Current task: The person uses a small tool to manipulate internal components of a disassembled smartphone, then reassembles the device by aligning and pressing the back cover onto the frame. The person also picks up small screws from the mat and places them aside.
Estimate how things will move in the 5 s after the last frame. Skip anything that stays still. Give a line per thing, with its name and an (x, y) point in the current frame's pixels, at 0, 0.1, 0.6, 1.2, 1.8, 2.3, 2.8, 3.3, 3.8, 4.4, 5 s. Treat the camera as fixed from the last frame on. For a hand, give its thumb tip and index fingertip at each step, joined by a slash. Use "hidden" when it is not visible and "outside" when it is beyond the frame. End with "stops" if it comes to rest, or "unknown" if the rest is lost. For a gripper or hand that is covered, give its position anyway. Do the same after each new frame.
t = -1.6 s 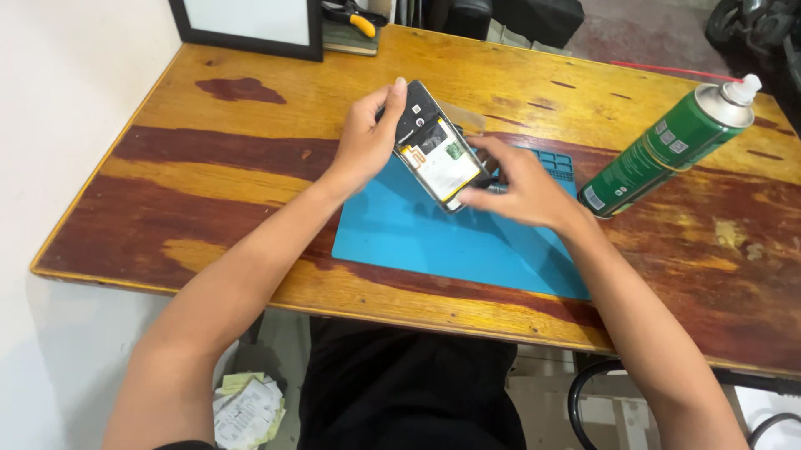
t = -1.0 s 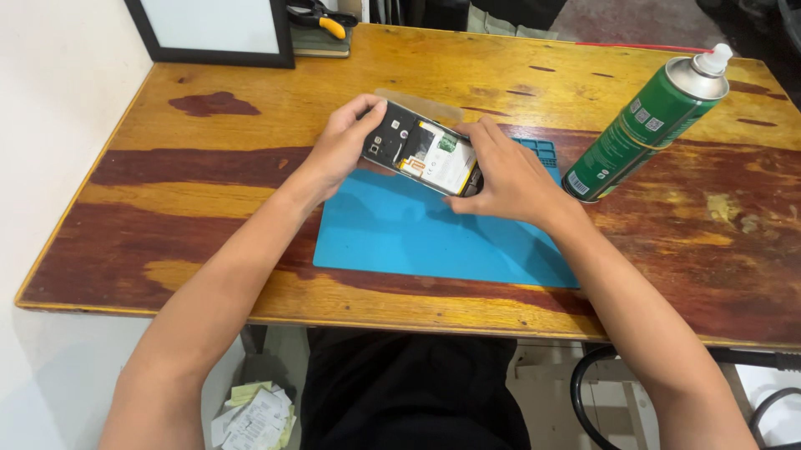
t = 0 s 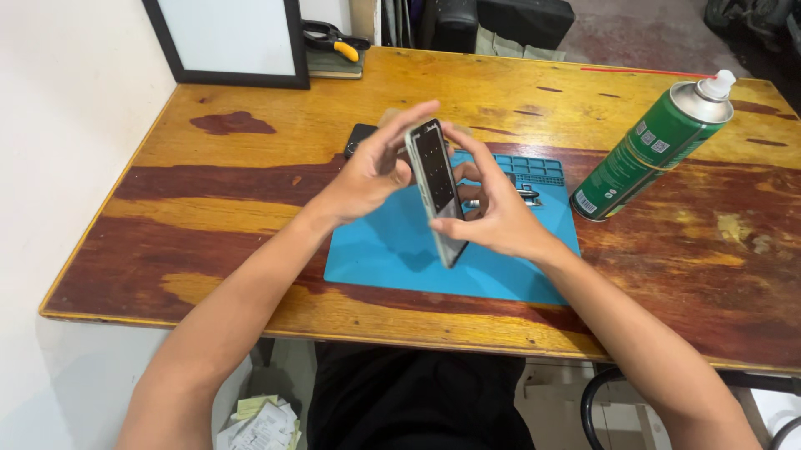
smartphone body with exposed battery: (438, 191) (438, 195) (434, 203) (428, 211) (422, 206) (420, 204) (424, 207) (429, 208) (419, 204) stops
phone midframe with pale green rim: (428, 194) (425, 197) (428, 204) (428, 211) (419, 206) (418, 204) (423, 207) (429, 208) (418, 205) stops
left hand: (404, 174)/(433, 105) (419, 179)/(441, 113) (420, 193)/(445, 124) (428, 204)/(441, 149) (391, 166)/(430, 152) (391, 164)/(423, 151) (413, 157)/(429, 154) (420, 153)/(432, 156) (408, 150)/(425, 152) (410, 155)/(426, 153) (411, 158)/(427, 155)
right hand: (440, 230)/(449, 135) (433, 214)/(445, 129) (435, 213)/(443, 135) (435, 205)/(445, 129) (430, 206)/(440, 139) (428, 216)/(429, 141) (433, 212)/(432, 137) (438, 211)/(435, 139) (429, 225)/(425, 140) (430, 215)/(433, 134) (426, 213)/(430, 138)

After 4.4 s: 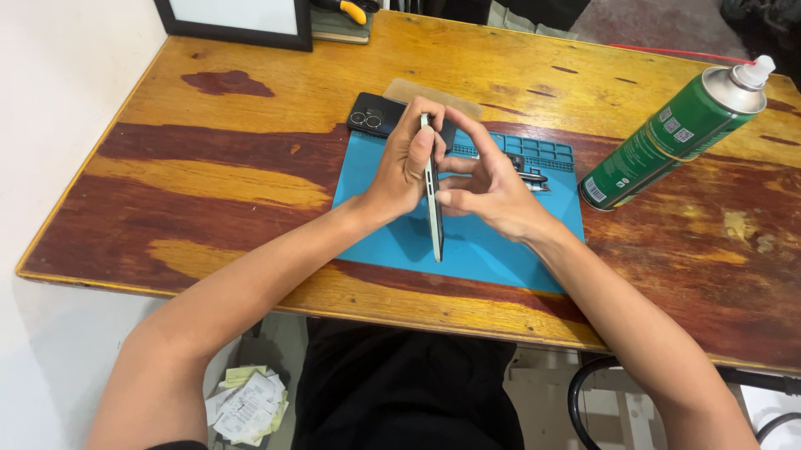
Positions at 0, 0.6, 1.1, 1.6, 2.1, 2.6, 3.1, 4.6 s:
smartphone body with exposed battery: (432, 186) (431, 188) (425, 183) (424, 181) (424, 181) (425, 181) (421, 180) (445, 161)
phone midframe with pale green rim: (431, 186) (429, 188) (421, 183) (421, 181) (422, 181) (422, 181) (417, 180) (442, 154)
left hand: (426, 132)/(441, 131) (427, 135)/(442, 134) (410, 119)/(428, 129) (405, 117)/(425, 129) (404, 116)/(423, 130) (404, 116)/(423, 130) (398, 116)/(420, 128) (426, 123)/(423, 106)
right hand: (441, 198)/(448, 112) (437, 195)/(445, 115) (430, 216)/(430, 128) (434, 214)/(434, 136) (439, 223)/(432, 139) (441, 230)/(428, 142) (440, 249)/(428, 143) (503, 201)/(464, 157)

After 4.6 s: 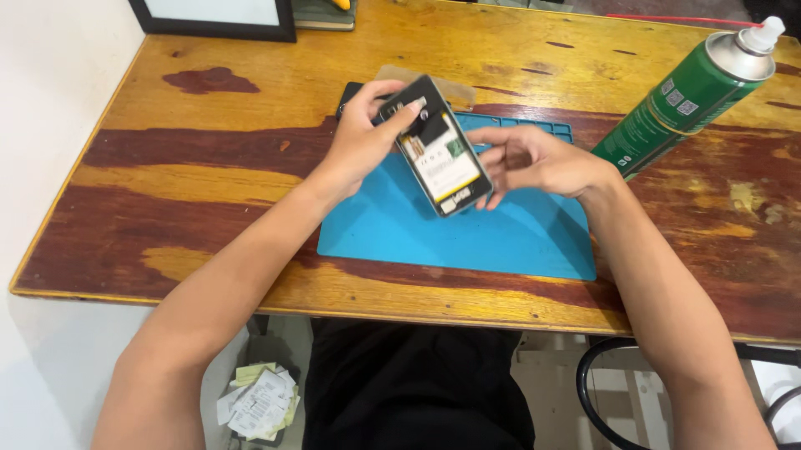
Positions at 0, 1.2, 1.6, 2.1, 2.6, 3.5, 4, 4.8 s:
smartphone body with exposed battery: (434, 148) (433, 101) (430, 104) (435, 112) (435, 113) (397, 95) stops
phone midframe with pale green rim: (431, 140) (433, 101) (430, 104) (435, 112) (435, 113) (394, 89) (403, 88) (401, 96)
left hand: (412, 109)/(409, 90) (417, 113)/(433, 110) (426, 120)/(441, 113) (429, 125)/(445, 127) (427, 129)/(446, 124) (428, 126)/(421, 79) (426, 111)/(410, 72) (436, 122)/(410, 72)
right hand: (495, 186)/(453, 142) (464, 156)/(465, 79) (460, 153)/(471, 80) (453, 163)/(461, 84) (444, 175)/(460, 80) (428, 173)/(460, 94) (430, 171)/(458, 97) (450, 157)/(440, 124)

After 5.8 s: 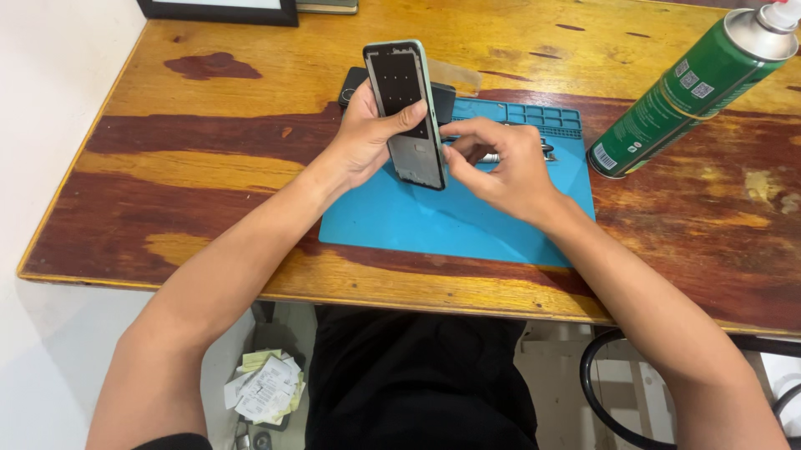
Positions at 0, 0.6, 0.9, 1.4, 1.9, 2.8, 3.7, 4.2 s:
smartphone body with exposed battery: (405, 116) (417, 124) (419, 129) (427, 136) (416, 137) (399, 147) (422, 158) (418, 157)
phone midframe with pale green rim: (431, 114) (447, 124) (452, 128) (460, 116) (444, 127) (419, 137) (442, 129) (446, 131)
left hand: (422, 107)/(414, 86) (439, 127)/(429, 101) (444, 134)/(437, 104) (451, 146)/(440, 94) (445, 134)/(425, 68) (399, 99)/(422, 75) (425, 147)/(431, 87) (423, 143)/(431, 82)
right hand: (446, 154)/(444, 131) (453, 148)/(454, 126) (458, 145)/(458, 121) (467, 125)/(467, 107) (449, 144)/(451, 125) (433, 174)/(434, 152) (431, 175)/(433, 153) (440, 166)/(443, 146)

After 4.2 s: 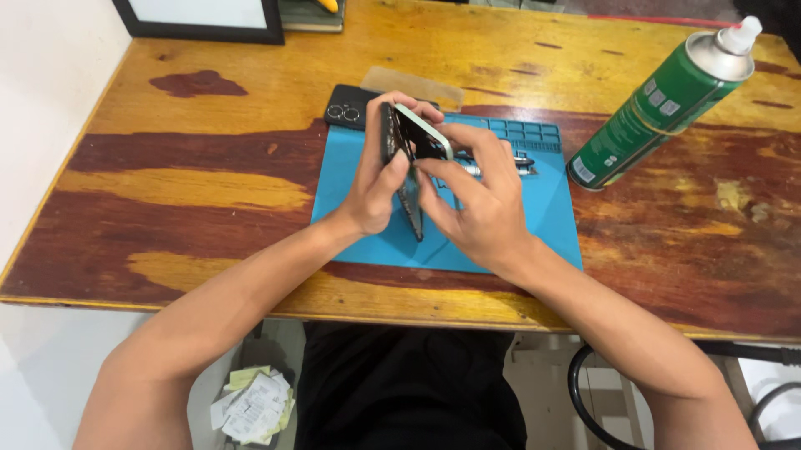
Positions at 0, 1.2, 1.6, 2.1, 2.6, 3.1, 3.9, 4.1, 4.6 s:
smartphone body with exposed battery: (400, 172) (382, 158) (375, 160) (363, 173) (405, 206) (422, 215) (430, 218) (424, 217) (422, 216)
phone midframe with pale green rim: (427, 148) (480, 87) (483, 131) (491, 140) stops
black tweezers: (518, 160) (518, 160) (518, 160) (493, 162) (472, 163) (485, 152) (492, 157) stops
silver precision screwdriver: (517, 170) (517, 170) (517, 170) (517, 170) (517, 170) (517, 170) (483, 178) (488, 177) (500, 173)
left hand: (404, 159)/(413, 100) (379, 90)/(393, 74) (365, 108)/(376, 91) (328, 195)/(349, 117) (371, 242)/(354, 171) (393, 252)/(370, 182) (381, 250)/(392, 181) (369, 245)/(385, 182) (367, 245)/(384, 187)
right hand: (422, 181)/(425, 162) (494, 102)/(491, 82) (478, 149)/(464, 134) (458, 178)/(457, 160) (472, 181)/(467, 163) (503, 138)/(496, 127) (479, 187)/(474, 175) (438, 236)/(420, 207) (421, 238)/(404, 207)

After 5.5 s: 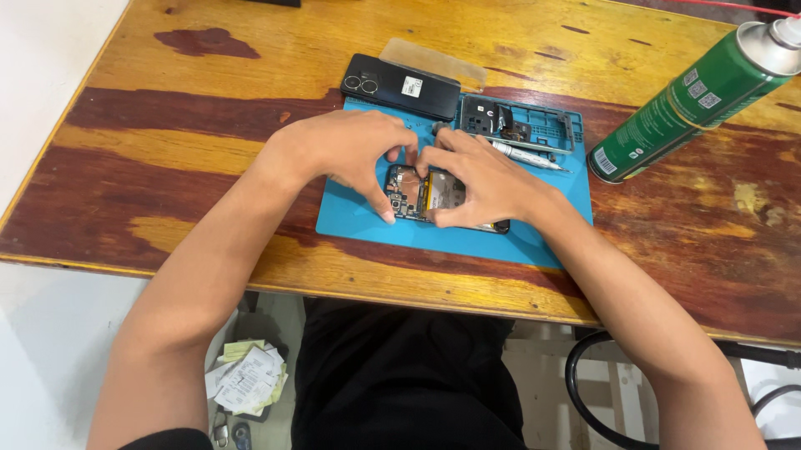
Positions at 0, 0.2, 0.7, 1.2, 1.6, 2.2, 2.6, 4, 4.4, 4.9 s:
left hand: (383, 224)/(404, 164) (383, 223)/(405, 164) (387, 223)/(397, 163) (389, 223)/(402, 164) (389, 220)/(401, 163) (385, 221)/(404, 165) (387, 207)/(413, 146) (413, 140)/(411, 137) (423, 115)/(422, 111) (415, 186)/(400, 161)
right hand: (437, 221)/(425, 174) (440, 220)/(425, 177) (434, 220)/(426, 175) (432, 215)/(430, 172) (425, 208)/(417, 192) (444, 226)/(432, 178) (435, 225)/(441, 153) (436, 199)/(439, 157) (443, 162)/(447, 156) (454, 152)/(455, 122)

